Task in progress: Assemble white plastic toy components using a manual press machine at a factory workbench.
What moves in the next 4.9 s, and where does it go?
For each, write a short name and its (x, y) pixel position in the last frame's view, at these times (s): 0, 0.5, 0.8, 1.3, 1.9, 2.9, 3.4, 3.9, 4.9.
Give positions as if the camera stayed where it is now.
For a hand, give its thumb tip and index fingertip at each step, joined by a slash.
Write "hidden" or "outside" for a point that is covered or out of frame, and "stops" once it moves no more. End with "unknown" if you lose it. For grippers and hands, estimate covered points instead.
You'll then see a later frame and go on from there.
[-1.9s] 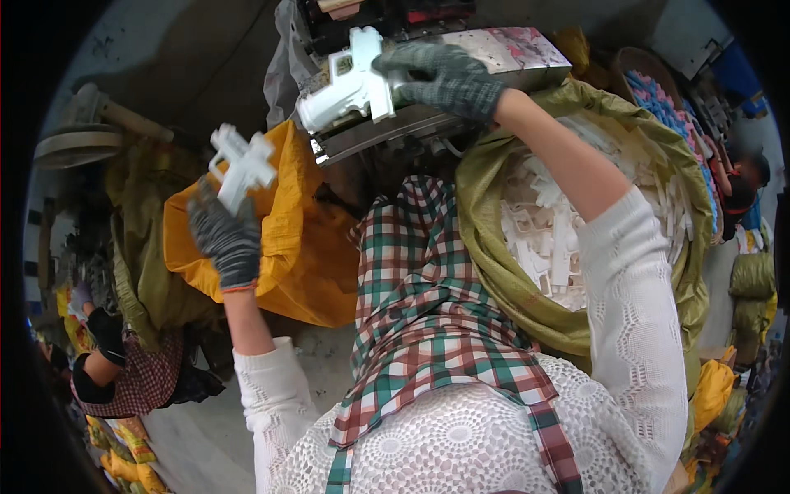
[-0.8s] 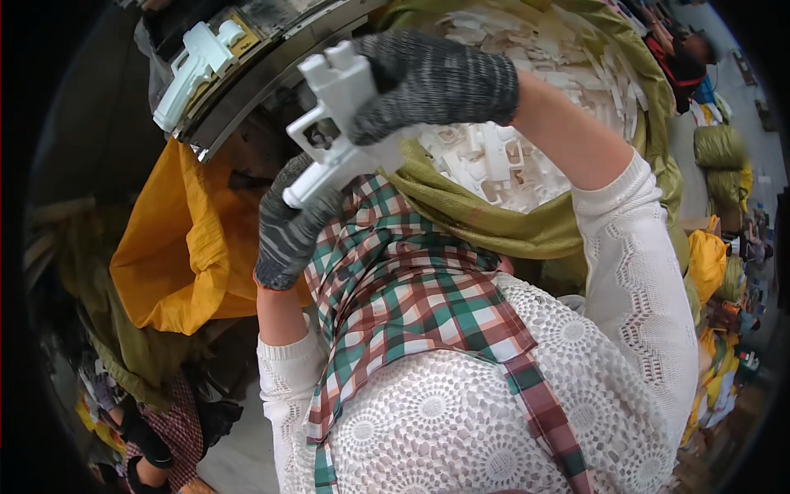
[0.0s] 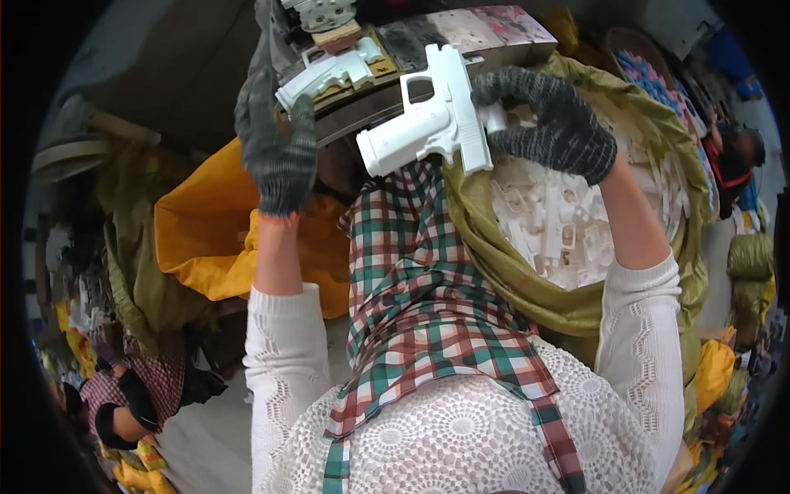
white plastic toy gun: (331, 70) (295, 73) (238, 208) hidden hidden hidden hidden hidden hidden
white plastic toy gun: (438, 117) (371, 69) (332, 63) (333, 63) (333, 63) (333, 63) (333, 63) (223, 161) hidden
white plastic toy gun: hidden hidden hidden hidden hidden (441, 162) (418, 76) (319, 69) (355, 77)
left hand: (295, 97)/(262, 74) (295, 137)/(271, 104) (228, 215)/(188, 199) (262, 245)/(254, 236) (277, 266)/(265, 257) (432, 197)/(420, 158) (326, 97)/(303, 58) (235, 188)/(202, 172) (349, 217)/(334, 173)
right hand: (489, 141)/(476, 92) (431, 78)/(408, 41) (369, 56)/(350, 36) (519, 168)/(505, 161) (501, 191)/(493, 173) (478, 123)/(459, 77) (465, 116)/(461, 67) (376, 70)/(356, 44) (519, 136)/(499, 118)

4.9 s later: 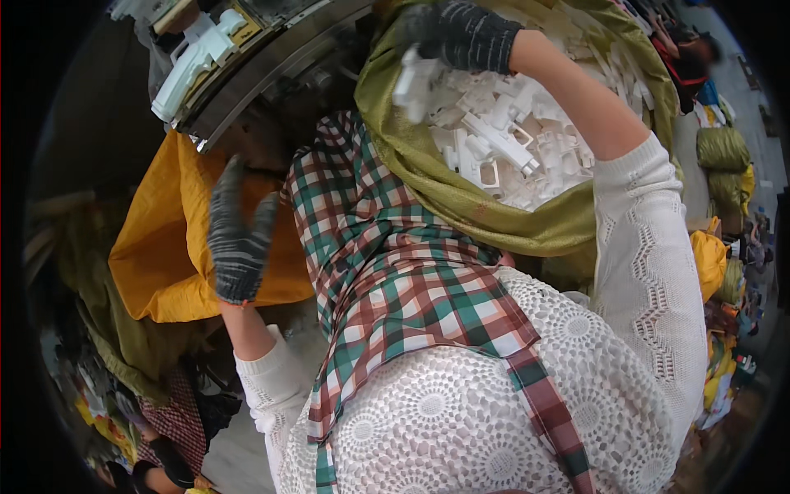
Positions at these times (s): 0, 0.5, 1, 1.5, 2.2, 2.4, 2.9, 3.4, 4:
white plastic toy gun: (197, 62) (197, 62) (201, 42) (173, 229) hidden hidden hidden hidden hidden
white plastic toy gun: (417, 79) (300, 97) (282, 27) (208, 51) (202, 53) (202, 53) (202, 53) (202, 53) (164, 98)
white plastic toy gun: hidden hidden hidden hidden hidden hidden (454, 74) (306, 100) (225, 42)
left hand: (270, 195)/(239, 156) (297, 133)/(262, 84) (203, 89)/(185, 58) (172, 245)/(130, 244) (260, 210)/(233, 177) (266, 211)/(242, 178) (309, 187)/(290, 151) (266, 127)/(263, 103) (184, 149)/(148, 133)
right hand: (435, 52)/(408, 40) (352, 70)/(318, 51) (351, 20)/outside (243, 27)/(220, 10) (458, 95)/(457, 74) (466, 92)/(467, 75) (465, 50)/(453, 40) (367, 85)/(343, 63) (295, 22)/(271, 2)

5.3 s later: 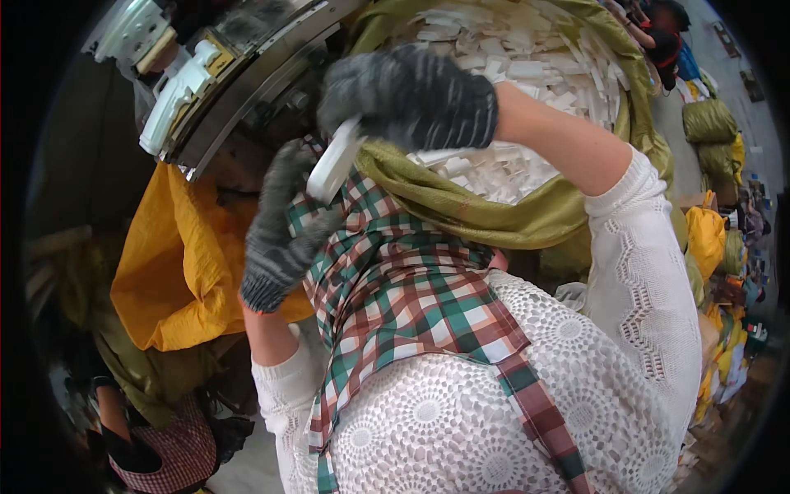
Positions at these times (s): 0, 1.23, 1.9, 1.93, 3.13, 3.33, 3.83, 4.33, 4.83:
white plastic toy gun: (180, 93) (131, 207) hidden hidden hidden hidden hidden hidden hidden
white plastic toy gun: (336, 161) (180, 92) (180, 87) (180, 87) (180, 87) (189, 73) (174, 271) hidden hidden
white plastic toy gun: hidden hidden (434, 141) (435, 142) (255, 97) (222, 80) (179, 90) (173, 96) (173, 96)
left hand: (322, 210)/(295, 159) (164, 232)/(128, 229) (231, 232)/(203, 207) (238, 226)/(211, 200) (185, 119)/(147, 100) (185, 120)/(156, 91) (177, 279)/(139, 272) (253, 238)/(235, 212) (320, 224)/(306, 190)
right hand: (361, 118)/(345, 111) (232, 69)/(208, 47) (455, 146)/(426, 110) (456, 147)/(430, 111) (349, 93)/(316, 39) (312, 74)/(278, 23) (221, 57)/(196, 48) (434, 157)/(408, 129) (418, 19)/(419, 9)

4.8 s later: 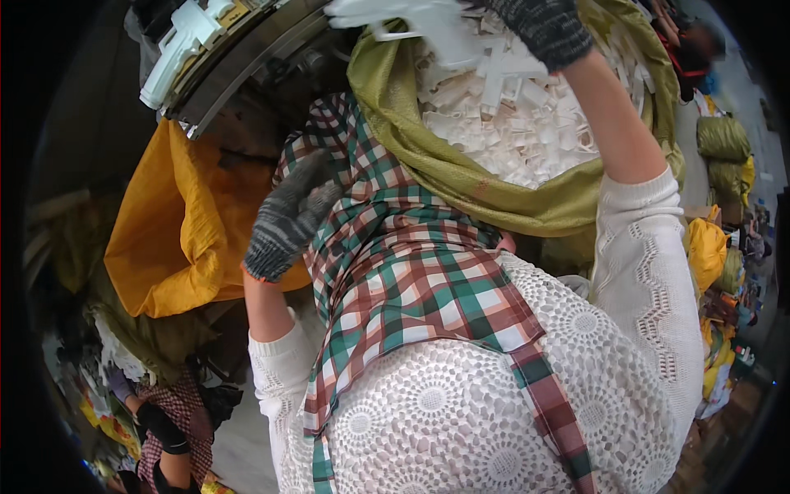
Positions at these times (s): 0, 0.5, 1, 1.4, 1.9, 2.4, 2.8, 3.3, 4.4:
white plastic toy gun: (183, 47) (183, 47) (195, 37) (133, 175) hidden hidden hidden hidden hidden
white plastic toy gun: (413, 20) (319, 189) (274, 54) (197, 43) (189, 40) (189, 40) (189, 40) (189, 40) (141, 223)
white plastic toy gun: hidden hidden hidden hidden hidden (472, 53) (300, 119) (302, 158) (180, 42)
left hand: (328, 191)/(316, 155) (293, 154)/(312, 164) (181, 61)/(161, 46) (159, 208)/(121, 202) (197, 221)/(167, 199) (266, 205)/(255, 173) (288, 140)/(298, 126) (262, 142)/(274, 133) (147, 239)/(108, 244)
right hand: outside (377, 157)/(335, 139) (368, 62)/(333, 12) (256, 26)/(223, 5) (377, 19)/(349, 5) (510, 61)/(494, 44) (356, 170)/(332, 123) (363, 158)/(333, 137) (225, 12)/(205, 6)

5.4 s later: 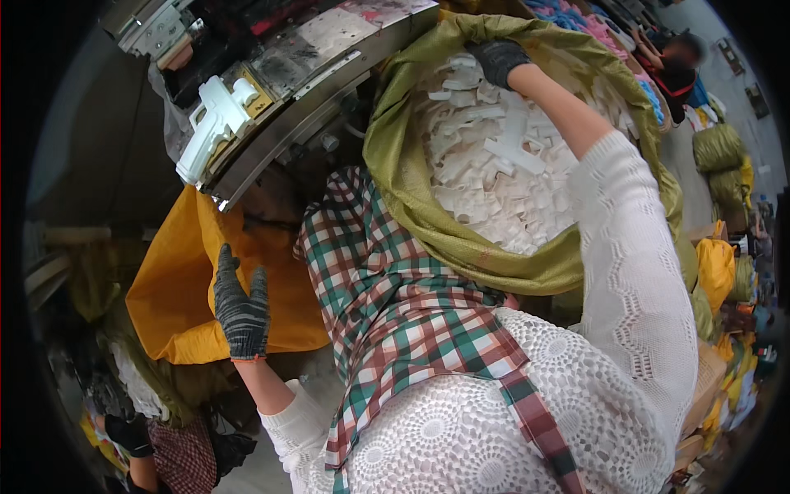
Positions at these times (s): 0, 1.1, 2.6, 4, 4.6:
white plastic toy gun: hidden (316, 124) (214, 125) (186, 167) hidden
white plastic toy gun: hidden hidden (411, 154) (245, 118) (209, 132)
left hand: (255, 276)/(224, 251) (222, 169)/(180, 145) (281, 257)/(260, 229) (212, 212)/(174, 198) (222, 277)/(183, 260)
right hand: (485, 61)/(465, 45) (375, 141)/(347, 93) (422, 153)/(403, 134) (299, 104)/(278, 75) (331, 91)/(318, 71)

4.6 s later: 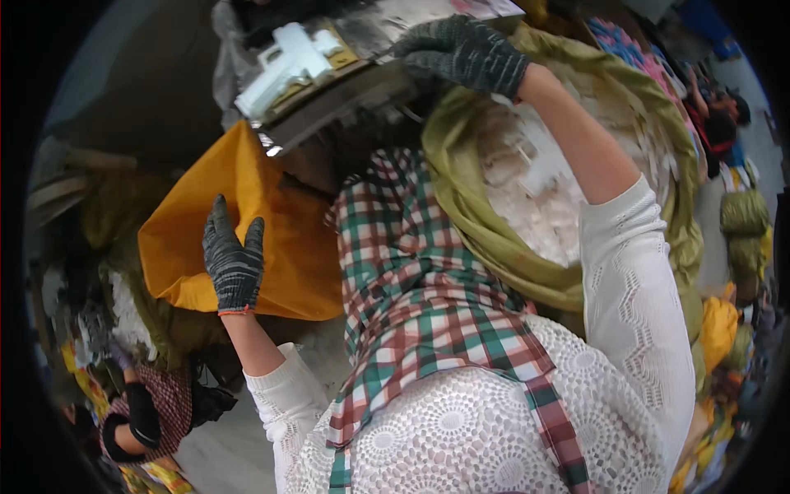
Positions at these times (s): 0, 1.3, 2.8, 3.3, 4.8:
white plastic toy gun: hidden (388, 165) (289, 62) (289, 62) (187, 195)
white plastic toy gun: hidden hidden hidden (421, 179) (285, 71)
left hand: (255, 223)/(218, 197) (318, 178)/(325, 167) (292, 203)/(262, 169) (425, 221)/(410, 168) (198, 224)/(166, 217)
right hand: (419, 66)/(408, 44) (441, 181)/(425, 149) (521, 154)/(532, 113) (447, 173)/(435, 163) (332, 58)/(308, 40)

